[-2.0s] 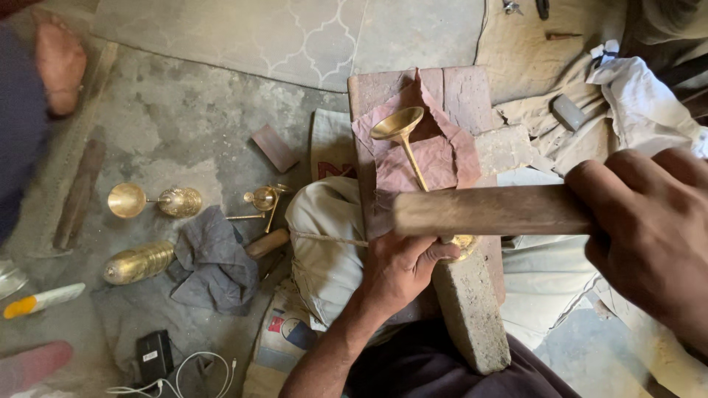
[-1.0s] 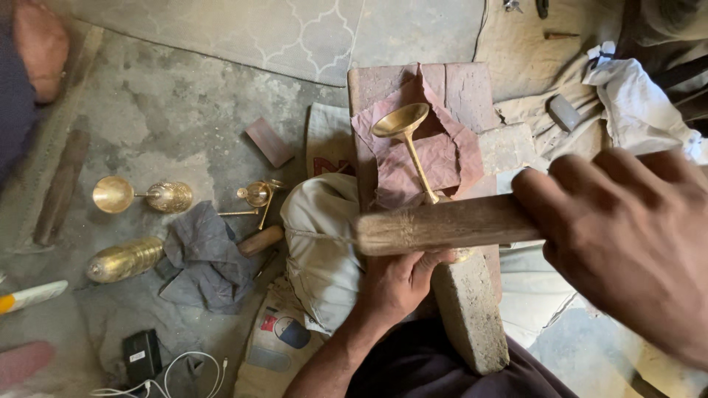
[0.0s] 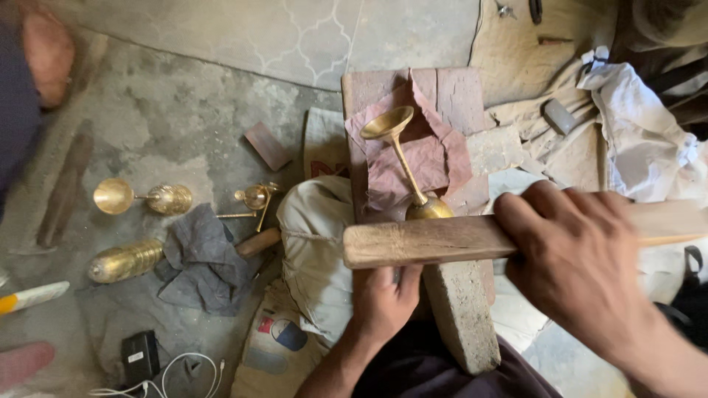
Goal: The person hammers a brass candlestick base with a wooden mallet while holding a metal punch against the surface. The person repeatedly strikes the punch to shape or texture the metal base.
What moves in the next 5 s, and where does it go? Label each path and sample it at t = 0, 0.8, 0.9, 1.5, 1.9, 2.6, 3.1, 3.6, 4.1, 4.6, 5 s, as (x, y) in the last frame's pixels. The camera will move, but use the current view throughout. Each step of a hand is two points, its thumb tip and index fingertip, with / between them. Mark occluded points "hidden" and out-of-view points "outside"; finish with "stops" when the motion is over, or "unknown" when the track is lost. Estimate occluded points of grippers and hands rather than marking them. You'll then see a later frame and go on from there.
wooden block mallet: (520, 235) (417, 217) (442, 196) (566, 259) (556, 256) (553, 257) (547, 180) (569, 195) (558, 194) (607, 172) (629, 181)
small metal punch: hidden (401, 261) (390, 268) hidden hidden (388, 241) (393, 230) (395, 250) (406, 260) (451, 208) (448, 205)
left hand: (421, 255)/(412, 240) (416, 275)/(403, 255) (405, 276)/(392, 259) (412, 343)/(398, 316) (433, 390)/(413, 351) (417, 244)/(392, 225) (420, 233)/(401, 224) (415, 238)/(396, 227) (432, 235)/(420, 226) (456, 222)/(450, 205) (458, 224)/(445, 197)
right hand: (517, 232)/(516, 219) (404, 239)/(430, 206) (433, 236)/(453, 199) (537, 261)/(538, 268) (528, 256)/(533, 259) (528, 266)/(537, 258) (578, 213)/(586, 146) (608, 199)/(579, 147) (611, 199)/(590, 146) (602, 197)/(610, 161) (602, 227)/(606, 205)

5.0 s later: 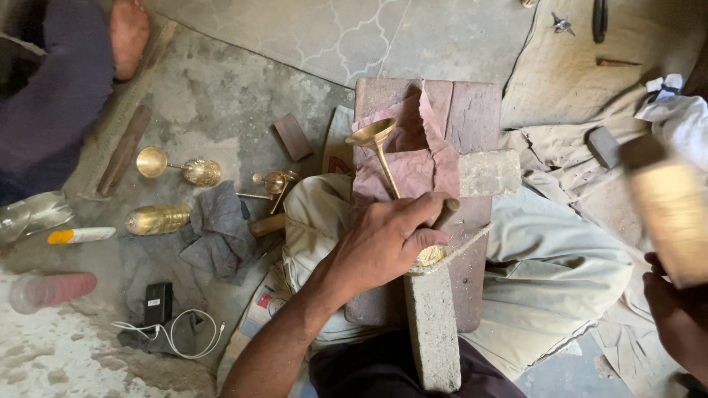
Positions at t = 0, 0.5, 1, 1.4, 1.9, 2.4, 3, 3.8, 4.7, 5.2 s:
wooden block mallet: (680, 227) (606, 232) (637, 225) (592, 208) (574, 220) (584, 208) (585, 188) (580, 262) (570, 217) (567, 252)
small metal punch: (442, 218) (457, 224) (457, 229) (429, 227) (392, 221) (406, 229) (442, 207) (486, 224) (425, 231) (458, 228)
left hand: (449, 238)/(441, 209) (440, 237)/(459, 211) (426, 236)/(457, 221) (438, 246)/(427, 226) (419, 231)/(405, 224) (430, 235)/(414, 224) (455, 223)/(441, 199) (467, 231)/(480, 222) (446, 234)/(432, 219) (427, 231)/(415, 226)
right hand: (637, 272)/(647, 249) (626, 268)/(646, 233) (622, 266)/(627, 237) (614, 244)/(609, 203) (616, 250)/(623, 195) (601, 223)/(621, 171) (614, 217)/(612, 176) (548, 295)/(561, 271) (601, 240)/(609, 196) (612, 276)/(610, 233)

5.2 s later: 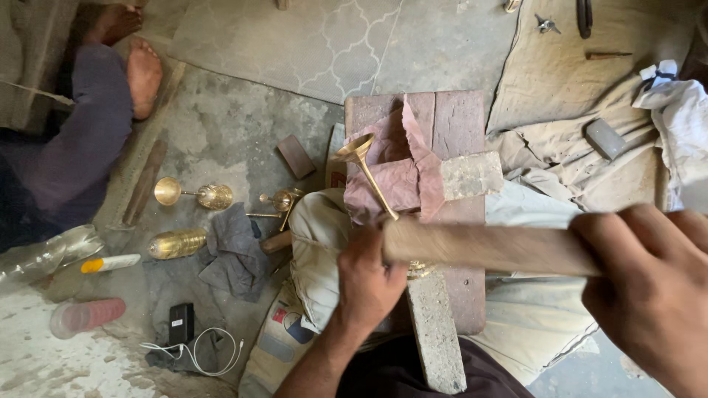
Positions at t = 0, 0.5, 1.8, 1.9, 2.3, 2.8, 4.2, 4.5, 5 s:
wooden block mallet: (548, 250) (606, 259) (559, 277) (601, 263) (605, 247) (578, 236) (560, 334) (588, 343) (626, 263)
small metal punch: (440, 231) (473, 226) (476, 240) (477, 232) (467, 230) (436, 219) (473, 284) (466, 268) (444, 247)
left hand: (411, 235)/(400, 231) (452, 242)/(465, 218) (450, 235)/(476, 234) (448, 234)/(475, 228) (445, 241)/(461, 223) (425, 236)/(424, 218) (444, 263)/(477, 276) (433, 258)/(468, 258) (419, 242)/(451, 239)
right hand: (595, 272)/(585, 228) (582, 297)/(607, 283) (552, 298)/(574, 277) (544, 299)/(563, 279) (558, 286)/(574, 263) (597, 254)/(602, 226) (534, 327)/(562, 327) (554, 323)/(579, 323) (598, 278)/(616, 250)

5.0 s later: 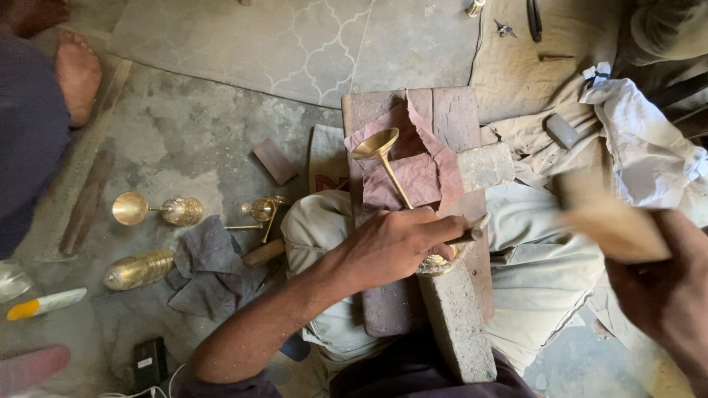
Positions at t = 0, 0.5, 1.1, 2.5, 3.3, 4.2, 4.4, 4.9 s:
wooden block mallet: (625, 229) (556, 173) (512, 187) (560, 227) (536, 228) (504, 181) (512, 183) (526, 158)
small metal punch: (460, 237) (406, 225) (397, 235) (377, 249) (349, 229) (385, 233) (390, 232) (394, 213)
left hand: (432, 235)/(469, 228) (428, 240)/(416, 230) (419, 244)/(406, 230) (403, 246)/(391, 241) (386, 229)/(367, 221) (412, 225)/(402, 234) (414, 226)/(407, 222) (414, 222)/(404, 221)
right hand: (604, 245)/(614, 219) (573, 185)/(577, 144) (570, 196)/(550, 146) (599, 227)/(604, 178) (602, 211)/(576, 161) (559, 181)/(522, 139) (577, 184)/(543, 140) (589, 176)/(569, 128)

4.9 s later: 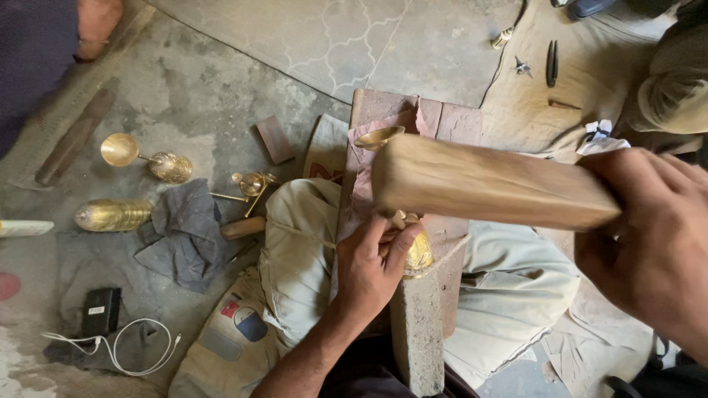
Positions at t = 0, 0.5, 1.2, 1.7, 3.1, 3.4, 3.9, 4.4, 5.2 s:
wooden block mallet: (537, 191) (541, 210) (588, 206) (633, 199) (641, 199) (585, 229) (572, 219) (516, 179) (515, 202)
small metal punch: (396, 219) (397, 240) (441, 214) (431, 207) (443, 224) (449, 224) (432, 219) (412, 219) (387, 224)
left hand: (414, 232)/(404, 229) (417, 233)/(410, 226) (441, 228)/(438, 211) (441, 229)/(433, 204) (432, 238)/(437, 225) (430, 233)/(444, 219) (441, 236)/(431, 214) (421, 231)/(415, 219) (405, 234)/(392, 234)
right hand: (591, 221)/(583, 172) (601, 225)/(592, 180) (610, 247)/(610, 215) (611, 284)/(615, 258) (613, 248)/(616, 224) (606, 246)/(611, 233) (631, 238)/(618, 207) (555, 199)/(552, 167) (574, 232)/(569, 177)

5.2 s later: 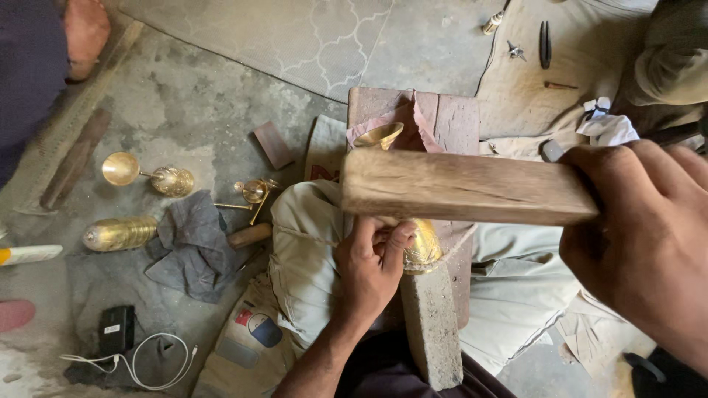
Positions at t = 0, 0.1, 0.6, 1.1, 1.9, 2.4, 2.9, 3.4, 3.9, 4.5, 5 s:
wooden block mallet: (520, 191) (516, 188) (503, 177) (533, 188) (635, 127) (553, 140) (538, 187) (589, 173) (577, 240) (531, 276) (580, 188)
small metal punch: (388, 222) (389, 223) (402, 225) (433, 213) (433, 209) (427, 218) (422, 217) (432, 216) (399, 211) (376, 230) (446, 211)
left hand: (408, 231)/(395, 231) (409, 228)/(396, 227) (423, 236)/(413, 232) (446, 230)/(430, 216) (444, 225)/(432, 211) (440, 230)/(426, 220) (435, 228)/(424, 220) (443, 229)/(433, 212) (415, 221)/(406, 218) (393, 246)/(382, 213) (454, 227)/(446, 202)
right hand: (584, 218)/(576, 163) (590, 211)/(573, 158) (564, 193)/(549, 153) (591, 209)/(580, 177) (572, 203)/(603, 164) (561, 203)/(582, 160) (585, 212)/(596, 163) (576, 206)/(613, 179) (585, 255)/(586, 230) (509, 284)/(511, 296) (543, 230)/(564, 214)

